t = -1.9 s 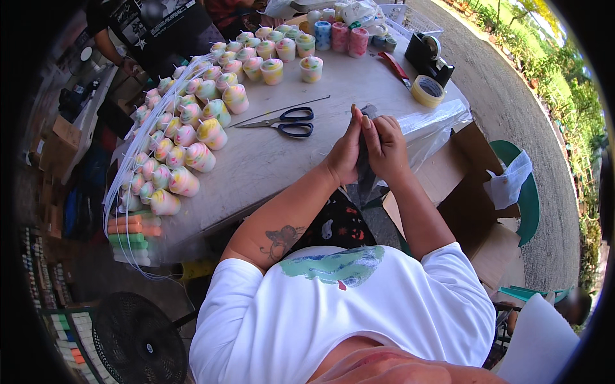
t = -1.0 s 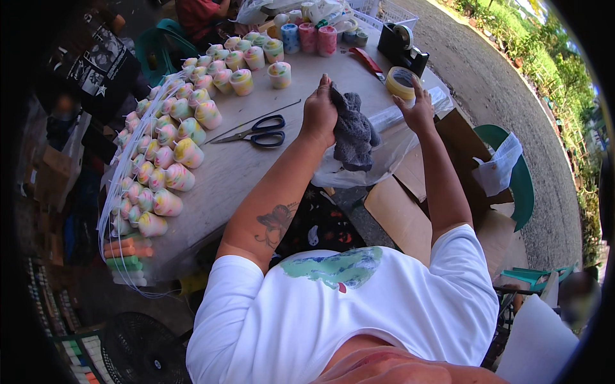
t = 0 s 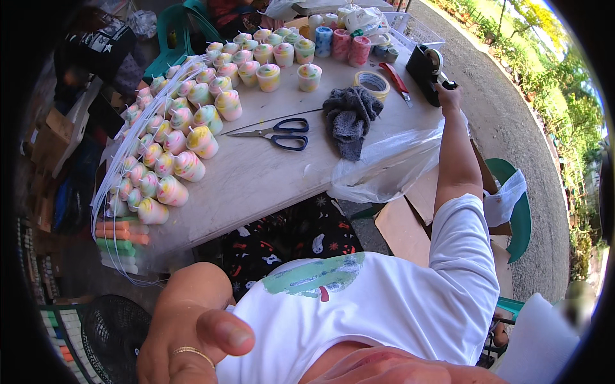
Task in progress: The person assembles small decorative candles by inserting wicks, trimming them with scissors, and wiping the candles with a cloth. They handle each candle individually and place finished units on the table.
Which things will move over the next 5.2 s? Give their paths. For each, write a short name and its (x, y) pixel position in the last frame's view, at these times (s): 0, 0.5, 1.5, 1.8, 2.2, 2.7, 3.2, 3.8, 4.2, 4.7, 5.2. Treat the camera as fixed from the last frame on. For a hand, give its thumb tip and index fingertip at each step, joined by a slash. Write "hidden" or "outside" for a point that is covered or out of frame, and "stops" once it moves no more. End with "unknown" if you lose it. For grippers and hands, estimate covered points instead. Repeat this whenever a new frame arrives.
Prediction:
dark gray cloth: (351, 119) (351, 119) (335, 119) (333, 90) (334, 103) (334, 93) (328, 107) stops
black tape dispenser: (428, 74) (423, 106) (413, 105) stops
clear spray bottle with green cap: hidden hidden (358, 29) (363, 26) (365, 33) (393, 20) (324, 204) (307, 219) (301, 232) (279, 214) (327, 160)
right hand: (432, 83)/(450, 85) (433, 122)/(448, 121) (337, 111)/(344, 106) (358, 30)/(360, 32) (367, 40)/(358, 31) (408, 7)/outside (309, 178)/(307, 154) (303, 216)/(297, 200) (284, 212)/(278, 198) (259, 187)/(255, 173) (249, 129)/(257, 101)

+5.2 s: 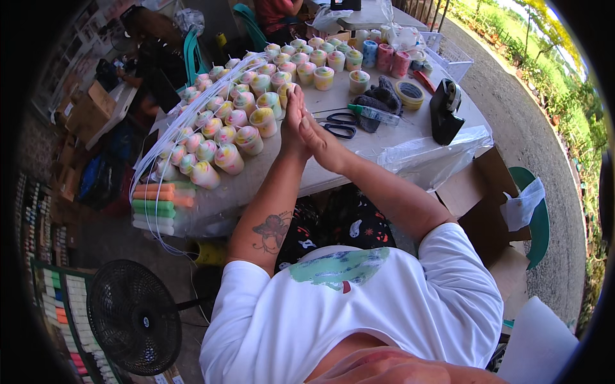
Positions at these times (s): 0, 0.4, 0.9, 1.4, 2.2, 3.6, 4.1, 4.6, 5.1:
dark gray cloth: (378, 103) (378, 103) (378, 103) (378, 103) (380, 109) (401, 118) stops
clear spray bottle with green cap: (375, 114) (375, 114) (375, 114) (349, 104) (325, 94) stops
clear plastic bag: hidden hidden hidden hidden hidden (186, 217) (186, 217) (254, 173) (272, 207)
left hand: (295, 99)/(309, 93) (312, 117)/(326, 109) (333, 115)/(342, 113) (307, 117)/(312, 133) (383, 110)/(378, 96) (235, 233)/(210, 214) (224, 240)/(196, 200) (227, 234)/(191, 197) (230, 220)/(226, 213)
right hand: (319, 110)/(323, 93) (332, 115)/(336, 98) (325, 170)/(336, 127) (358, 117)/(357, 99) (390, 102)/(388, 100) (344, 141)/(344, 116) (246, 219)/(231, 216) (322, 116)/(316, 120) (330, 173)/(325, 168)

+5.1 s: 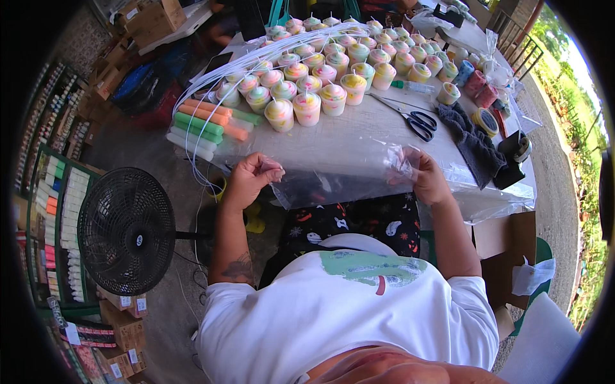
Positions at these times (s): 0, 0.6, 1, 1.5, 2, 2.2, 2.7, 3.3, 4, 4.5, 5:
clear plastic bag: (338, 175) (333, 193) (309, 191) (241, 156) (239, 149) (249, 160) stops
bundle of long white wicks: (245, 59) (245, 59) (245, 59) (245, 59) (245, 59) (245, 59) (245, 59) (247, 66) (252, 90) (258, 90) (258, 90)
left hand: (277, 170)/(275, 161) (244, 170)/(228, 156) (214, 126)/(216, 118) (185, 120)/(194, 117) (224, 149)/(228, 146) (240, 154)/(237, 153) (205, 114)/(199, 103) (185, 94)/(190, 81) (218, 120)/(212, 105) (230, 76)/(204, 62) (219, 83)/(204, 65)
right hand: (398, 165)/(394, 158) (374, 188)/(366, 173) (345, 194)/(339, 183) (276, 143)/(266, 141) (249, 145)/(250, 142) (290, 159)/(290, 153) (361, 159)/(357, 155) stops

